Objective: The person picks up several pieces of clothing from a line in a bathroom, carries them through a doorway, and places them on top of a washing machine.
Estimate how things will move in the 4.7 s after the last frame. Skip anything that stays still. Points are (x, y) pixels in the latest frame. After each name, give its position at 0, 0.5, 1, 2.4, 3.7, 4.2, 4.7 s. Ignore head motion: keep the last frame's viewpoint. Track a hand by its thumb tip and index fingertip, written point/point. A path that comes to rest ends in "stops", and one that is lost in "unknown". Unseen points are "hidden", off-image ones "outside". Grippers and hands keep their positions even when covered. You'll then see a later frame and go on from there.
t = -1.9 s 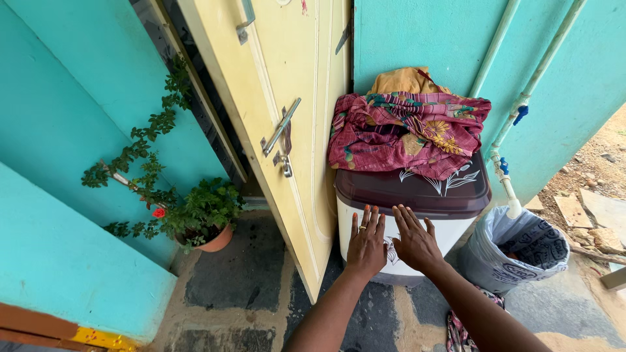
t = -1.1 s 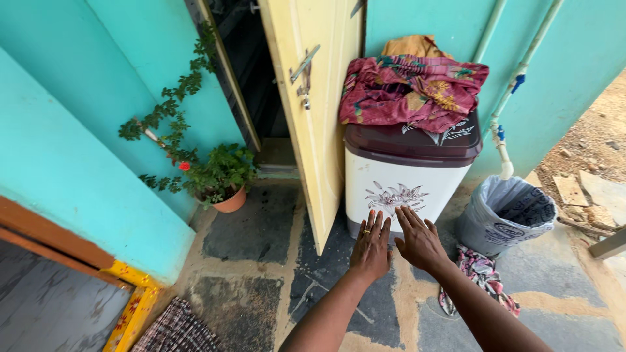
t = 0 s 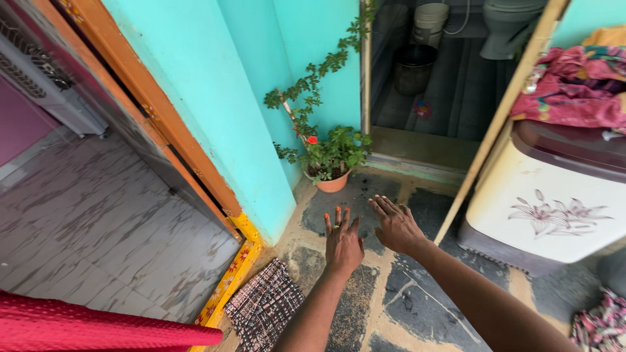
left hand: (360, 240)/(355, 217) (366, 199)/(362, 172) (376, 158)/(371, 134) (377, 117)/(380, 97) (368, 112)/(366, 113) (372, 141)/(375, 116) (368, 154)/(372, 135)
right hand: (377, 231)/(373, 198) (376, 190)/(375, 164) (385, 148)/(386, 126) (393, 113)/(402, 96) (380, 110)/(381, 95) (394, 138)/(396, 115) (402, 155)/(406, 136)

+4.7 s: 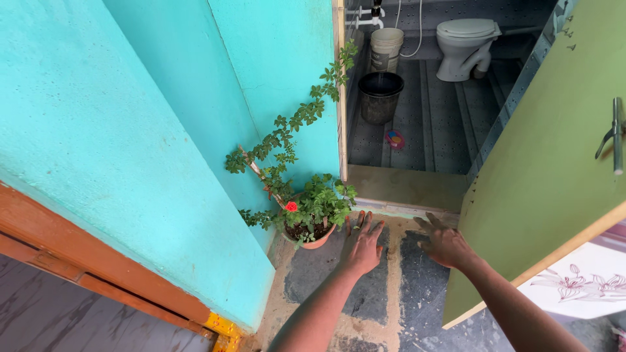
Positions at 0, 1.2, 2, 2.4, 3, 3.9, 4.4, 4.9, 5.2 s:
left hand: (378, 248)/(380, 222) (307, 287)/(309, 265) (354, 280)/(356, 249) (371, 279)/(369, 263) (370, 261)/(370, 227) (344, 203)/(347, 174) (360, 172)/(361, 147) (385, 150)/(385, 129) (396, 135)/(397, 114)
right hand: (420, 244)/(420, 217) (344, 287)/(344, 261) (392, 285)/(395, 250) (416, 281)/(411, 250) (422, 264)/(414, 236) (377, 210)/(376, 183) (393, 178)/(392, 155) (415, 153)/(416, 133) (428, 138)/(431, 121)

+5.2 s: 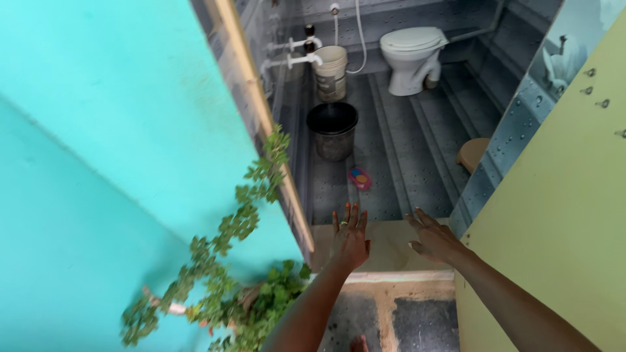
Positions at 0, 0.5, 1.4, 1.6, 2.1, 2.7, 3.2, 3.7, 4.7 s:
left hand: (368, 242)/(362, 210) (373, 177)/(371, 152) (412, 104)/(410, 82) (422, 89)/(421, 69) (442, 58)/(445, 40) (459, 18)/outside (504, 7)/outside outside outside
right hand: (413, 245)/(411, 214) (411, 177)/(412, 153) (438, 100)/(438, 80) (444, 89)/(445, 71) (455, 66)/(463, 50) (477, 23)/(485, 5) (530, 14)/outside outside outside

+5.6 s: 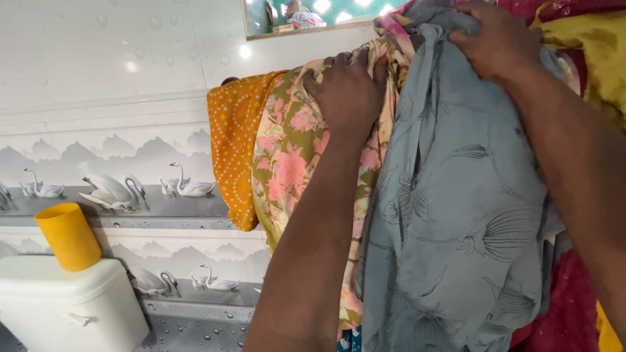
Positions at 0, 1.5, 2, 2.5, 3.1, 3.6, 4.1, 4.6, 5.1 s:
grey floral garment: (455, 186) (416, 242) (399, 275) (386, 284) outside (195, 259) (374, 233) (360, 239) (336, 243)
left hand: (382, 59)/(363, 51) (416, 284)/(319, 169) (382, 278)/(355, 219) (338, 322)/(332, 268) (277, 332)/(274, 286) (257, 165)/(225, 119) (383, 79)/(370, 56) (375, 90)/(356, 75) (357, 121)/(335, 93)
right hand: (454, 36)/(465, 8) (382, 197)/(364, 168) (459, 196)/(425, 158) (519, 208)/(504, 185) outside/(345, 346) (414, 96)/(426, 90) (445, 96)/(445, 70) (442, 104)/(437, 65) (429, 100)/(429, 69)

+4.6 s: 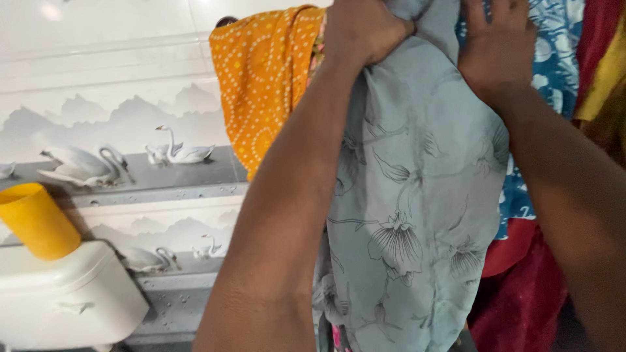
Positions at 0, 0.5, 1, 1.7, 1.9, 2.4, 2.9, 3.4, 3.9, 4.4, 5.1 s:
grey floral garment: (416, 186) (394, 191) (396, 221) (385, 246) (374, 243) (386, 311) outside outside outside (377, 241) (362, 229)
blue cloud-print garment: (543, 98) (543, 98) (519, 149) (506, 278) (465, 311) outside outside outside outside outside outside
mustard yellow garment: hidden hidden (468, 39) (470, 147) (465, 163) (506, 187) (506, 187) (506, 187) (506, 187) (483, 177) (455, 164)
left hand: (410, 26)/(382, 9) (393, 63)/(365, 31) (414, 110)/(421, 72) (391, 124)/(401, 89) (384, 125)/(395, 91) (442, 229)/(447, 182) outside outside outside/(462, 337) (405, 134)/(396, 84) (369, 123)/(373, 94)
right hand: (470, 43)/outside (463, 38)/(468, 1) (497, 44)/(517, 19) (510, 216)/(503, 224) (493, 261)/(479, 273) (518, 339)/(502, 335) outside outside (529, 288)/(539, 257) unknown

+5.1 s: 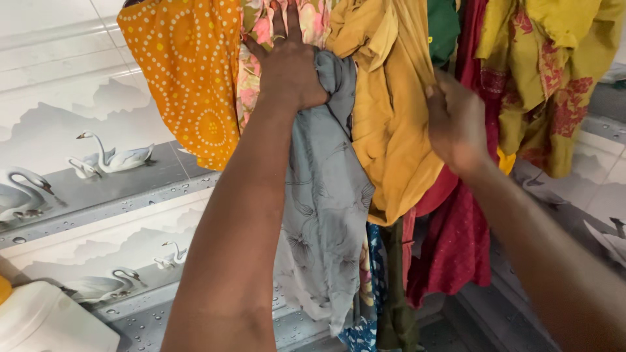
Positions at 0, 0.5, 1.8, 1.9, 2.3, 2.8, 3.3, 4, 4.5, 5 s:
grey floral garment: (323, 196) (324, 197) (450, 294) (493, 335) outside hidden hidden hidden hidden hidden
blue cloud-print garment: (362, 330) (373, 341) outside outside hidden hidden hidden hidden hidden hidden
mustard yellow garment: (391, 112) (402, 131) (541, 308) outside outside hidden hidden hidden hidden hidden
left hand: (309, 92)/(307, 64) (308, 94)/(307, 64) (503, 241)/(484, 200) (576, 271)/(562, 233) outside unknown
right hand: (432, 88)/(426, 74) (445, 242)/(447, 224) (506, 295)/(505, 277) (532, 299)/(527, 278) outside unknown

